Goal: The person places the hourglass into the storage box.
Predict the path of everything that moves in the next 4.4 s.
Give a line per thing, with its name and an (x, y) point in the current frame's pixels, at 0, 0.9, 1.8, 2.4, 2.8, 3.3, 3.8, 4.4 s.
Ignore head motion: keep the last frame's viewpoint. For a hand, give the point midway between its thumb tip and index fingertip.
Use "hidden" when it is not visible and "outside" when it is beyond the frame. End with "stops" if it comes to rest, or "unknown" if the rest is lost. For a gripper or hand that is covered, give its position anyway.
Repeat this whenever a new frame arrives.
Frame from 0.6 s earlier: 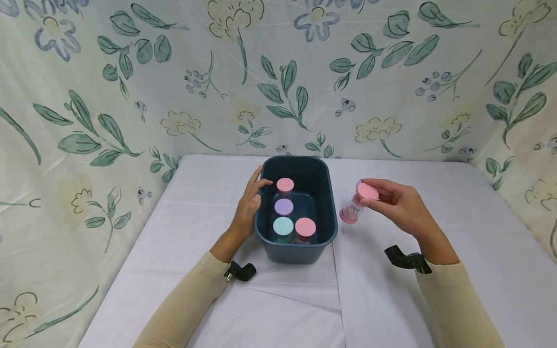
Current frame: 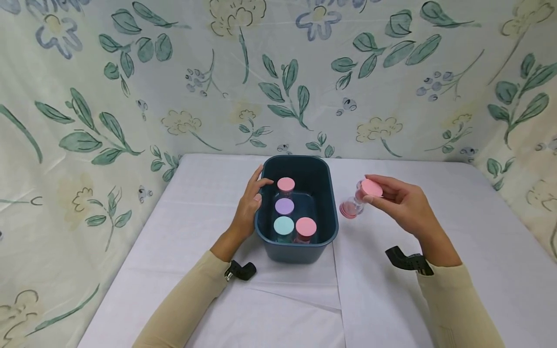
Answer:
pink hourglass: (360, 199) (360, 196) (355, 190) (350, 185) (342, 182) (332, 179) (320, 182) (315, 188)
right hand: (372, 189) (373, 186) (371, 177) (364, 171) (354, 165) (341, 163) (327, 166) (319, 174)

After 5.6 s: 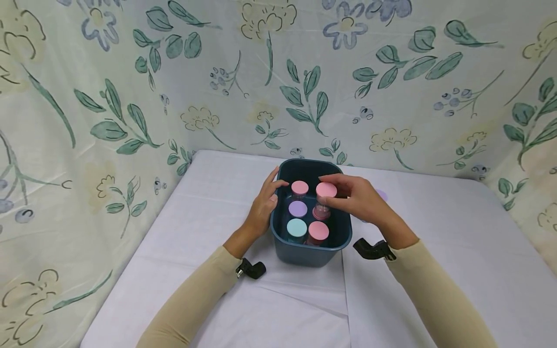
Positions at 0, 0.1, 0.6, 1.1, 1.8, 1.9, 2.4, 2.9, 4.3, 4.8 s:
pink hourglass: (324, 201) (323, 201) (318, 205) (318, 208) stops
right hand: (325, 191) (324, 192) (319, 199) (318, 206) (318, 211) (318, 211) (318, 212) (318, 206) (378, 179) (381, 186)

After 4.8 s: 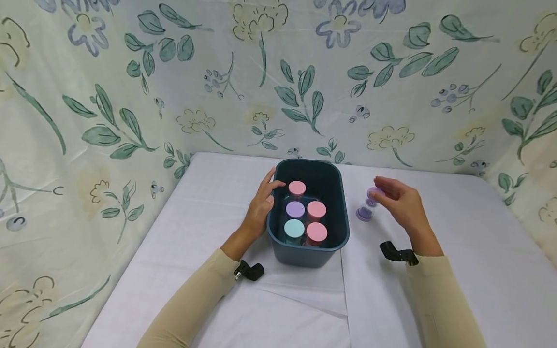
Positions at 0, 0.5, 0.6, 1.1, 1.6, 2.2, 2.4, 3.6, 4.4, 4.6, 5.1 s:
purple hourglass: (370, 204) (369, 206) (368, 206) (369, 206) (367, 197) (362, 183) (361, 181) (340, 160) (318, 184) (316, 186) (313, 190)
right hand: (378, 185) (378, 192) (378, 193) (379, 194) (375, 184) (372, 170) (372, 166) (353, 144) (323, 171) (321, 174) (316, 182)

